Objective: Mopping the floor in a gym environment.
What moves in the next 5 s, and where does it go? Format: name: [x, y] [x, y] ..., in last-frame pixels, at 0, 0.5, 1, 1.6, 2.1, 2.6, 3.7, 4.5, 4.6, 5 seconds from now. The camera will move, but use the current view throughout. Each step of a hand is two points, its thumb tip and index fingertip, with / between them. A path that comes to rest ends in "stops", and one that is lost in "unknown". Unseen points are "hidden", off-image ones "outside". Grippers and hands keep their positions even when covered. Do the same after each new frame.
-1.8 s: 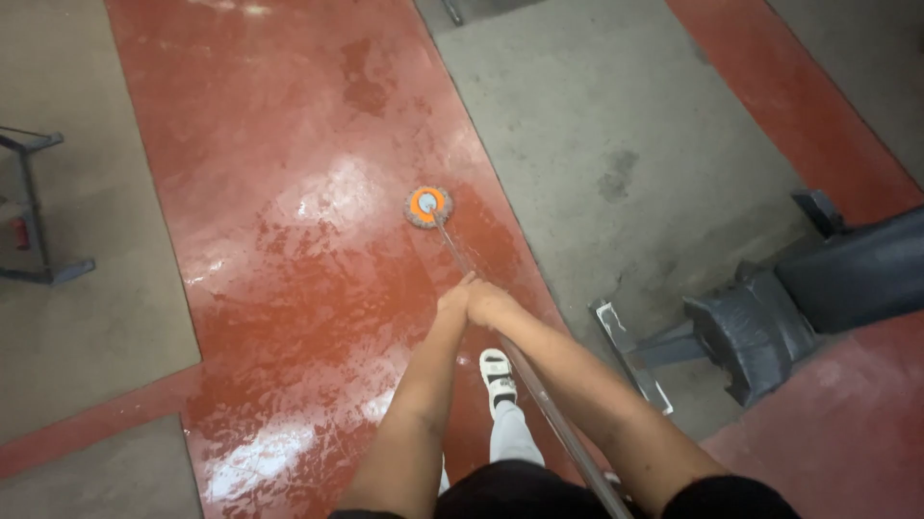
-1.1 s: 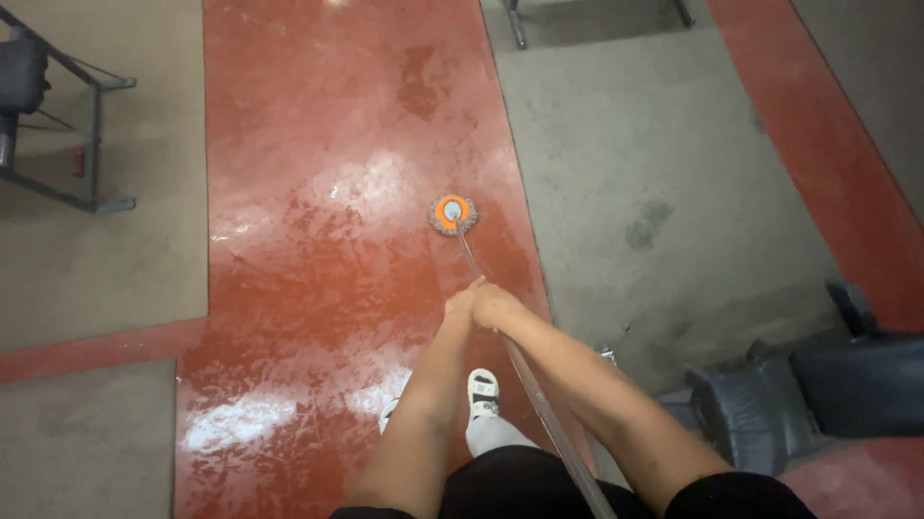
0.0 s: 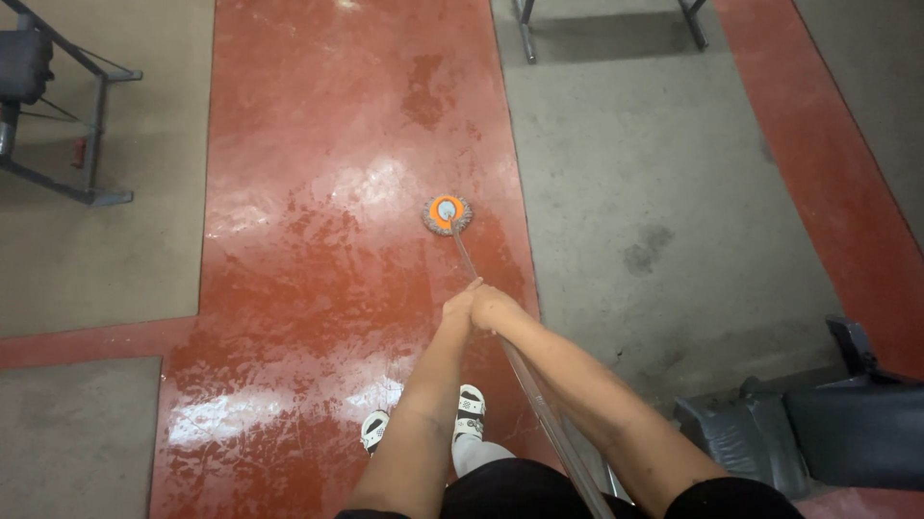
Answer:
left hand: [491, 309]/[493, 291] [486, 289]/[480, 281] [491, 309]/[488, 284] [493, 319]/[489, 282] [490, 307]/[492, 284] [492, 293]/[485, 277] [489, 312]/[487, 275] [488, 306]/[492, 284] stops

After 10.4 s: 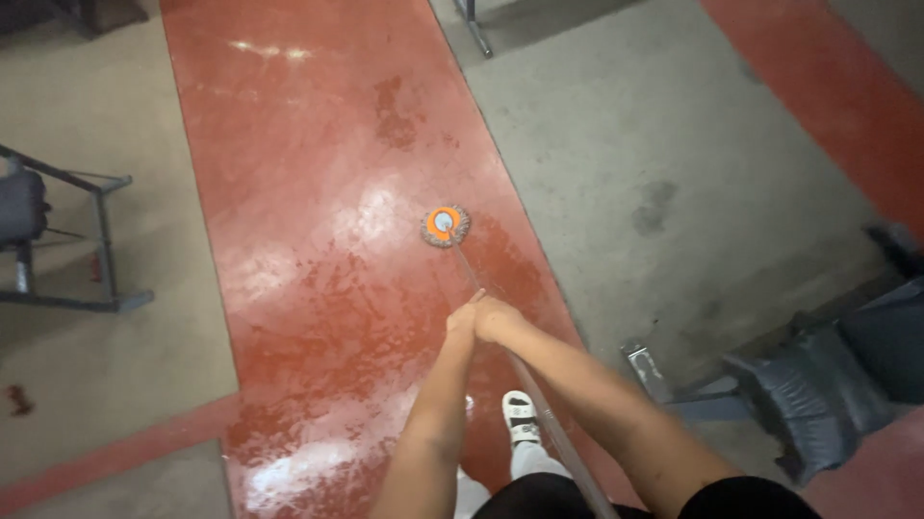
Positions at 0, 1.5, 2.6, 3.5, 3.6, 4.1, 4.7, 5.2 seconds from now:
orange spin mop with metal handle: [445, 225] [438, 217] [439, 219] [435, 217] [434, 217] [432, 216] [419, 182] [410, 162]
left hand: [488, 309]/[484, 287] [485, 300]/[480, 278] [481, 305]/[478, 282] [484, 300]/[483, 283] [484, 300]/[487, 286] [482, 299]/[484, 286] [476, 265]/[478, 254] [465, 248]/[467, 238]
right hand: [481, 323]/[480, 319] [478, 317]/[476, 308] [473, 317]/[473, 311] [469, 308]/[472, 303] [465, 308]/[471, 305] [470, 313]/[469, 305] [454, 269]/[452, 260] [453, 256]/[455, 255]

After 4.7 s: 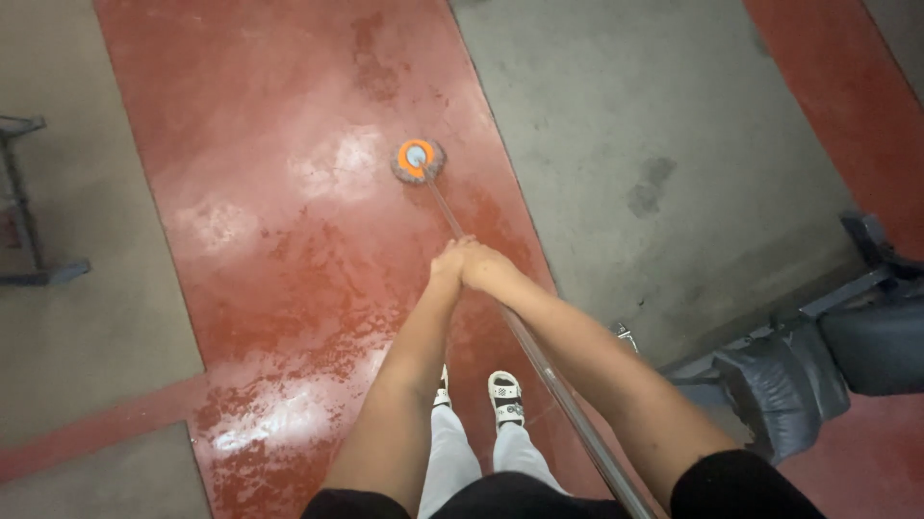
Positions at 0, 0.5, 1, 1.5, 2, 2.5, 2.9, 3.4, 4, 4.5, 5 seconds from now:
orange spin mop with metal handle: [417, 160] [407, 134] [411, 163] [414, 152] [464, 212] [537, 236] [505, 135] outside [460, 31] [478, 196] [489, 254]
left hand: [479, 258]/[481, 244] [468, 239]/[468, 225] [486, 270]/[479, 252] [473, 261]/[475, 255] [534, 311]/[534, 296] [600, 337]/[598, 324] [572, 244]/[566, 235] [515, 103]/[519, 101] [518, 143]/[521, 134] [534, 303]/[538, 288] [553, 353]/[554, 339]
right hand: [456, 265]/[453, 253] [455, 248]/[455, 246] [475, 299]/[475, 294] [459, 281]/[462, 272] [538, 345]/[535, 335] [611, 375]/[608, 368] [567, 266]/[562, 263] [502, 118]/[504, 117] [511, 156]/[509, 159] [537, 328]/[534, 318] [554, 381]/[550, 373]

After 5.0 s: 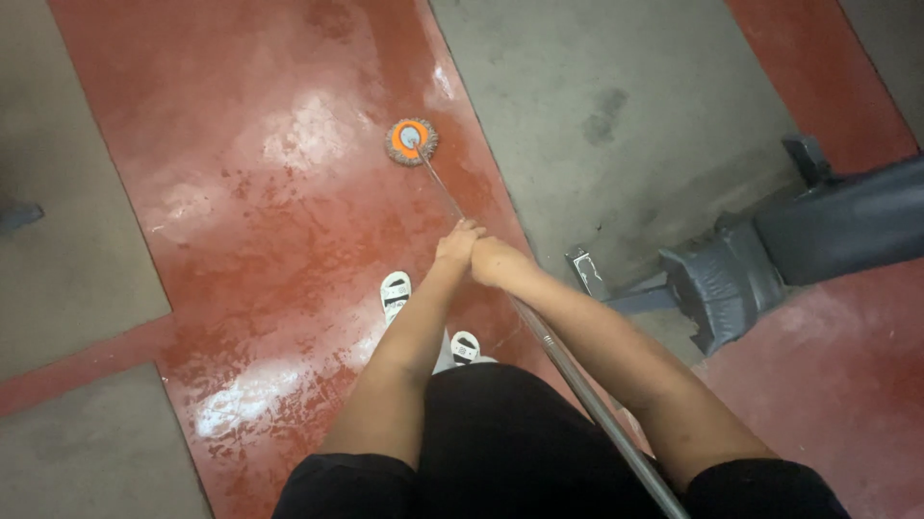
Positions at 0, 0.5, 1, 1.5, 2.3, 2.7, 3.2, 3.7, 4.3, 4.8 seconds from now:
orange spin mop with metal handle: [410, 140] [360, 30] outside outside [357, 196] [358, 196] [304, 76] outside outside [283, 68]
left hand: [484, 245]/[486, 234] [431, 147]/[438, 138] [387, 37]/[389, 37] [390, 63]/[395, 60] [445, 298]/[445, 283] [445, 294]/[447, 279] [387, 183]/[388, 175] [318, 63]/[322, 64] [314, 68]/[319, 63] [359, 186]/[359, 183]
right hand: [480, 263]/[477, 259] [426, 157]/[426, 158] [366, 43]/[373, 50] [373, 65]/[382, 70] [439, 322]/[438, 318] [439, 317]/[439, 314] [375, 205]/[376, 201] [305, 77]/[312, 82] [281, 65]/[292, 72] [333, 200]/[347, 195]

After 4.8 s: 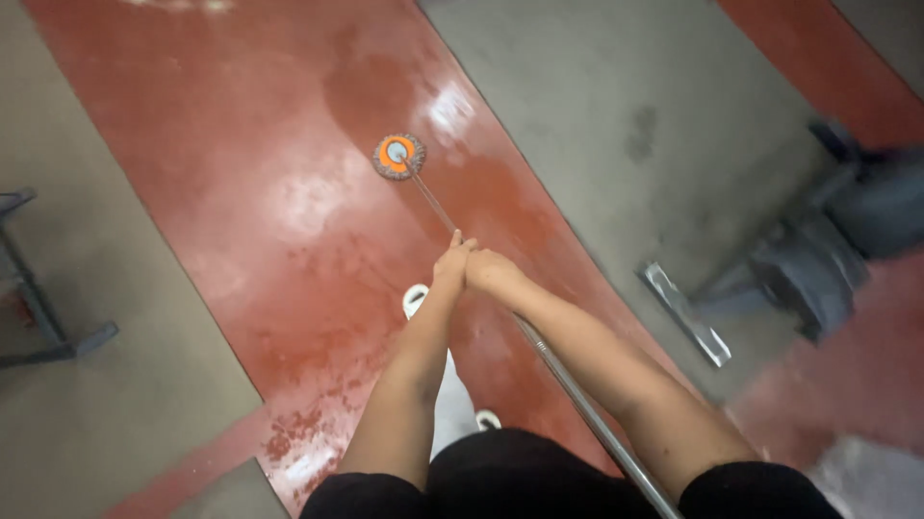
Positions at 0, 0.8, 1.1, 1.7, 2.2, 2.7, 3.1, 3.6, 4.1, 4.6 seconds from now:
orange spin mop with metal handle: [399, 154] [483, 233] [466, 180] [449, 89] [470, 90] [492, 99] [481, 95] [466, 72] [411, 18] outside
left hand: [483, 253]/[476, 249] [544, 340]/[544, 333] [531, 286]/[529, 278] [511, 193]/[513, 187] [554, 171]/[549, 166] [578, 175]/[574, 167] [562, 177]/[562, 164] [556, 150]/[552, 140] [504, 100]/[496, 94] [439, 42]/[440, 34]
right hand: [466, 272]/[473, 264] [533, 362]/[532, 351] [510, 297]/[508, 287] [494, 205]/[497, 201] [553, 184]/[548, 180] [569, 186]/[563, 181] [561, 179]/[554, 177] [552, 163]/[547, 162] [501, 108]/[498, 107] [434, 48]/[436, 51]

